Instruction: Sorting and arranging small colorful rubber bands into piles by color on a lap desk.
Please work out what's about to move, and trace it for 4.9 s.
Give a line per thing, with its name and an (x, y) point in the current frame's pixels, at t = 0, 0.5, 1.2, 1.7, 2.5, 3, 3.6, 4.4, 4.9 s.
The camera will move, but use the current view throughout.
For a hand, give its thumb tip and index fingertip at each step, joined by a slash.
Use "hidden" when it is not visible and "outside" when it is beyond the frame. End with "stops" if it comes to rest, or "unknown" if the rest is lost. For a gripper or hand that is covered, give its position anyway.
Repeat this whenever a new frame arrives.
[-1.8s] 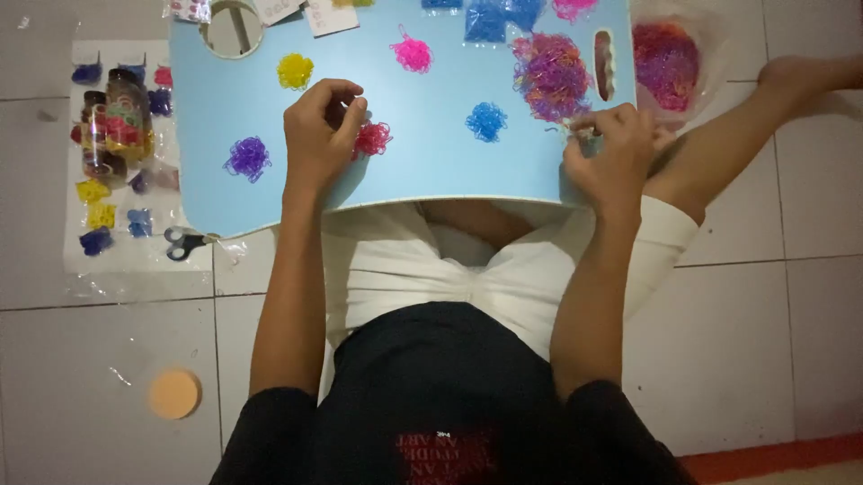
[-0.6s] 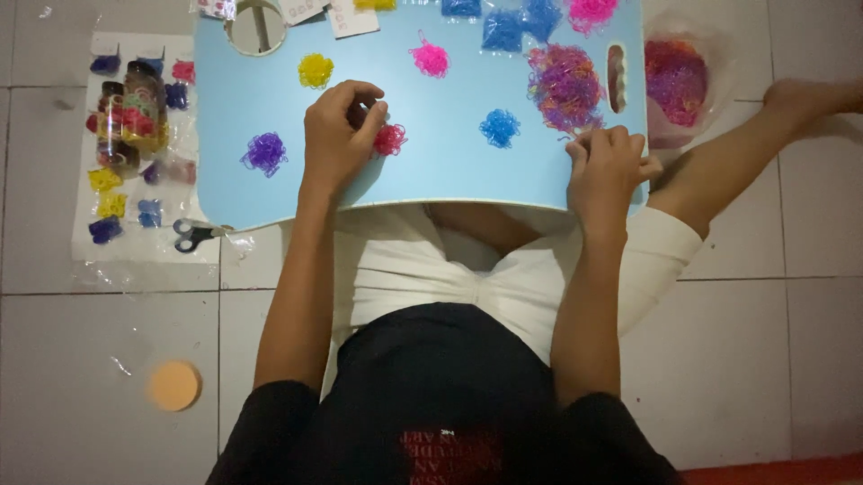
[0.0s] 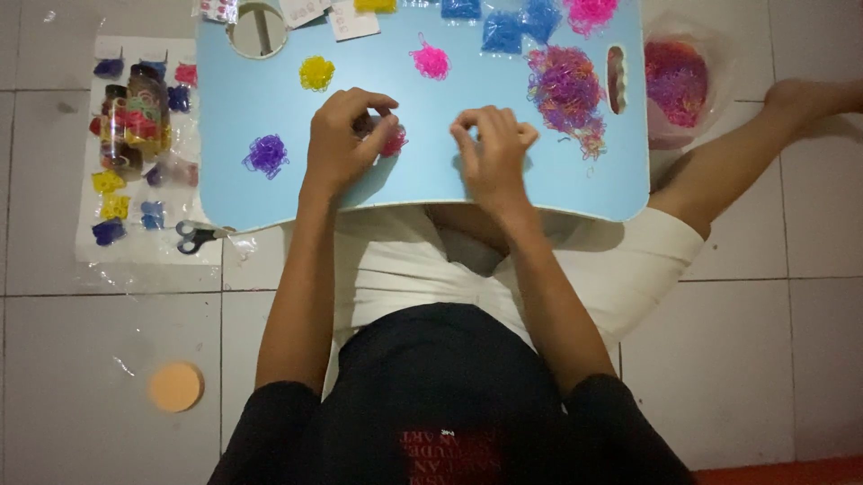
yellow rubber band: (454, 125) (408, 127) (307, 49) hidden hidden hidden hidden hidden hidden
left hand: (390, 122)/(395, 109) (405, 132)/(407, 122) (300, 52)/(305, 47) (333, 73)/(314, 36) (382, 95)/(381, 80) (388, 98)/(386, 87) stops
right hand: (457, 126)/(455, 132) (409, 127)/(410, 128) (414, 135)/(409, 126) (412, 137)/(407, 128) (459, 129)/(457, 127) (601, 145)/(605, 140) (609, 143)/(595, 137) (595, 133)/(600, 133) (607, 129)/(605, 131)

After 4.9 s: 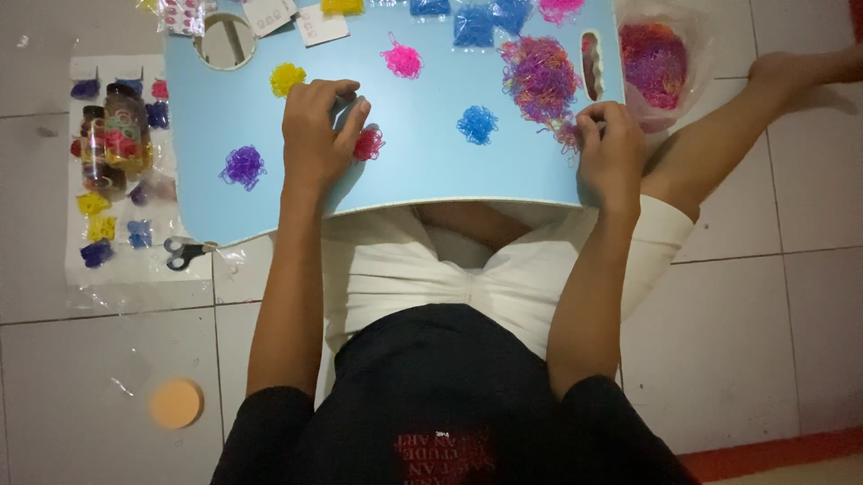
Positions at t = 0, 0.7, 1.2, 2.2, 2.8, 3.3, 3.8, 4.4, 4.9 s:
pink rubber band: (581, 116) (418, 47) hidden hidden hidden hidden hidden hidden hidden
right hand: (586, 117)/(583, 119) (423, 47)/(425, 51) (386, 74)/(385, 28) (540, 108)/(533, 104) (547, 130)/(548, 125) (583, 131)/(580, 126) (588, 131)/(584, 124) (575, 125)/(580, 118) (578, 125)/(578, 124)

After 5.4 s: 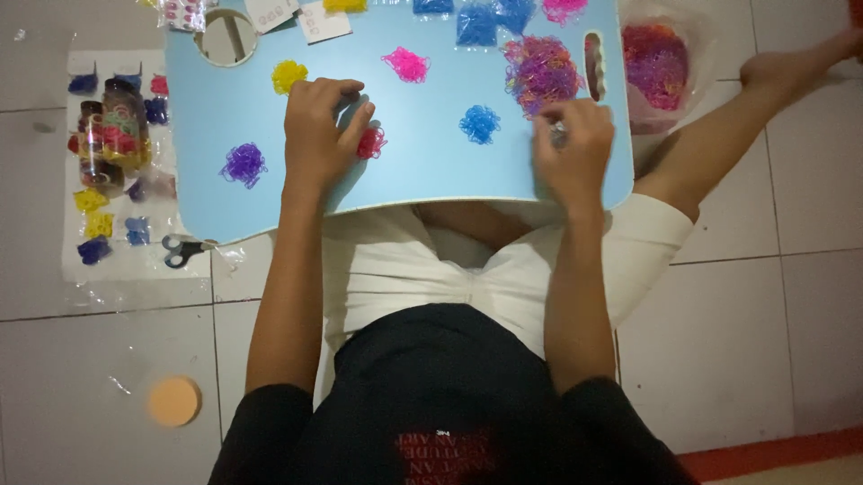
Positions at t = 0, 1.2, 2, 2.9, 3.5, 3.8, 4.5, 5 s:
red rubber band: hidden hidden (566, 151) (569, 152) (457, 148) (385, 146) hidden hidden
left hand: (366, 105)/(362, 93) (369, 107)/(364, 94) (369, 106)/(363, 92) (368, 108)/(362, 94) (378, 147)/(363, 97) (384, 160)/(380, 139) (360, 133)/(355, 136) (393, 154)/(377, 115)
right hand: (541, 116)/(540, 117) (494, 115)/(493, 100) (568, 154)/(573, 150) (570, 157)/(578, 145) (461, 149)/(458, 149) (387, 144)/(390, 146) (392, 145)/(391, 138) (400, 139)/(395, 131)

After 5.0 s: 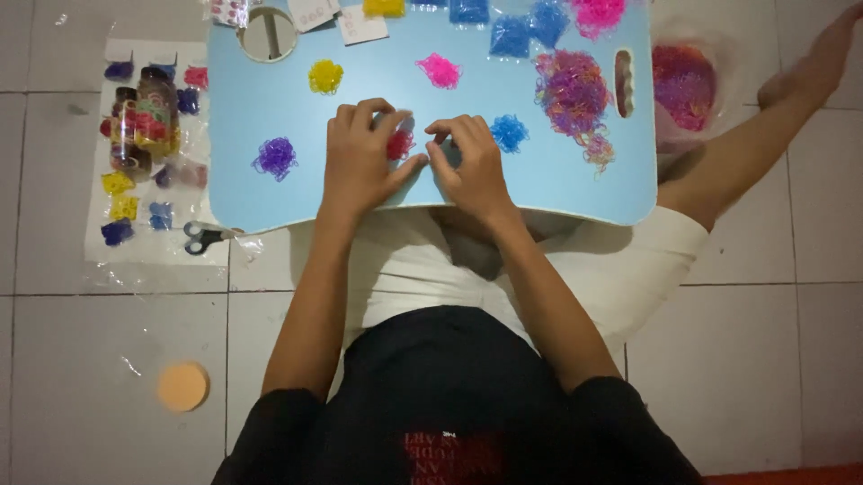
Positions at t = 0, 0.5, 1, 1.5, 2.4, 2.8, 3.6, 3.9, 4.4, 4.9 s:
purple rubber band: hidden hidden hidden hidden (571, 144) (557, 147) (515, 137) (430, 145) (391, 132) (272, 136)
left hand: (420, 155)/(408, 116) (410, 140)/(402, 139) (409, 141)/(401, 141) (409, 138)/(402, 138) (409, 139)/(403, 138) (410, 138)/(404, 135) (418, 139)/(411, 116) (428, 157)/(427, 140) (389, 135)/(389, 133) (265, 135)/(270, 141)
right hand: (429, 141)/(425, 132) (434, 141)/(431, 130) (576, 119)/(571, 116) (574, 143)/(578, 136) (577, 148)/(579, 142) (569, 146)/(573, 145) (515, 142)/(514, 143) (433, 154)/(435, 151) (433, 154)/(432, 152) (426, 161)/(428, 154)

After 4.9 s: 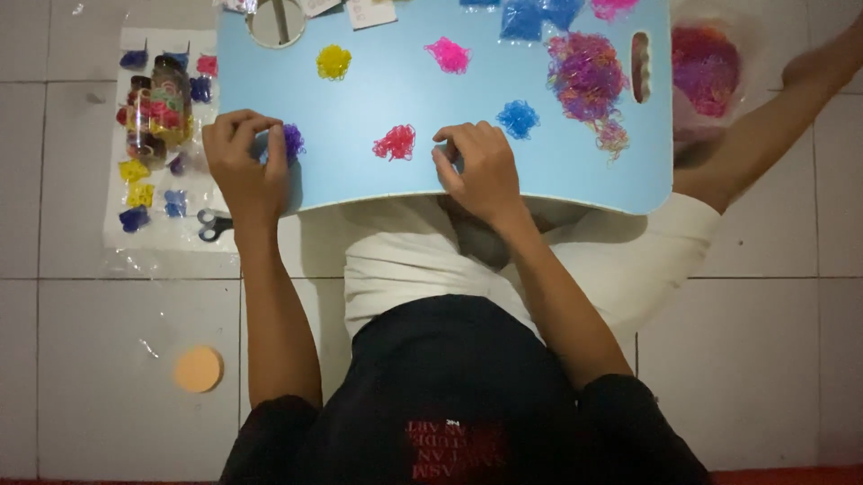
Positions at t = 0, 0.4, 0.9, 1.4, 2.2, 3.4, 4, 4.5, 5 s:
yellow rubber band: hidden hidden hidden hidden hidden hidden (580, 126) (565, 130) (421, 117)
left hand: (273, 123)/(279, 130) (278, 128)/(280, 117) (283, 171)/(279, 114) (309, 157)/(300, 116) (315, 130)/(299, 101) (400, 101)/(403, 94) (401, 103)/(404, 96) (402, 105)/(404, 97) (417, 124)/(424, 111)
right hand: (433, 149)/(436, 143) (434, 151)/(436, 144) (434, 151)/(437, 145) (434, 152)/(436, 145) (434, 153)/(437, 145) (588, 124)/(596, 124) (589, 131)/(588, 131) (579, 130)/(565, 126) (424, 119)/(429, 112)

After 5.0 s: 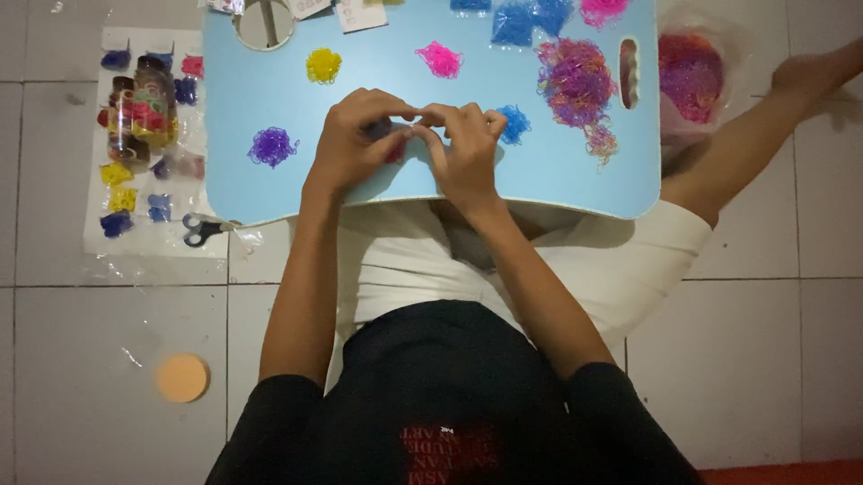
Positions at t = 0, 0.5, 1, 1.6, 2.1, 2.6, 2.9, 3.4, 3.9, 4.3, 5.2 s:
yellow rubber band: (413, 121) (394, 91) (317, 46) hidden hidden hidden hidden hidden hidden hidden hidden
pink rubber band: hidden hidden hidden hidden hidden hidden hidden (599, 105) (601, 97) (473, 62) hidden
left hand: (409, 128)/(416, 115) (388, 95)/(394, 92) (313, 45)/(309, 36) (412, 115)/(409, 100) (413, 117)/(410, 109) stops
right hand: (416, 123)/(420, 116) (419, 125)/(421, 119) (421, 132)/(420, 125) (431, 124)/(426, 117) (605, 109)/(604, 102) (624, 117)/(616, 108) (592, 112)/(605, 98) (600, 104)/(603, 100) (602, 104)/(599, 104) (479, 65)/(476, 70) (420, 61)/(421, 60)

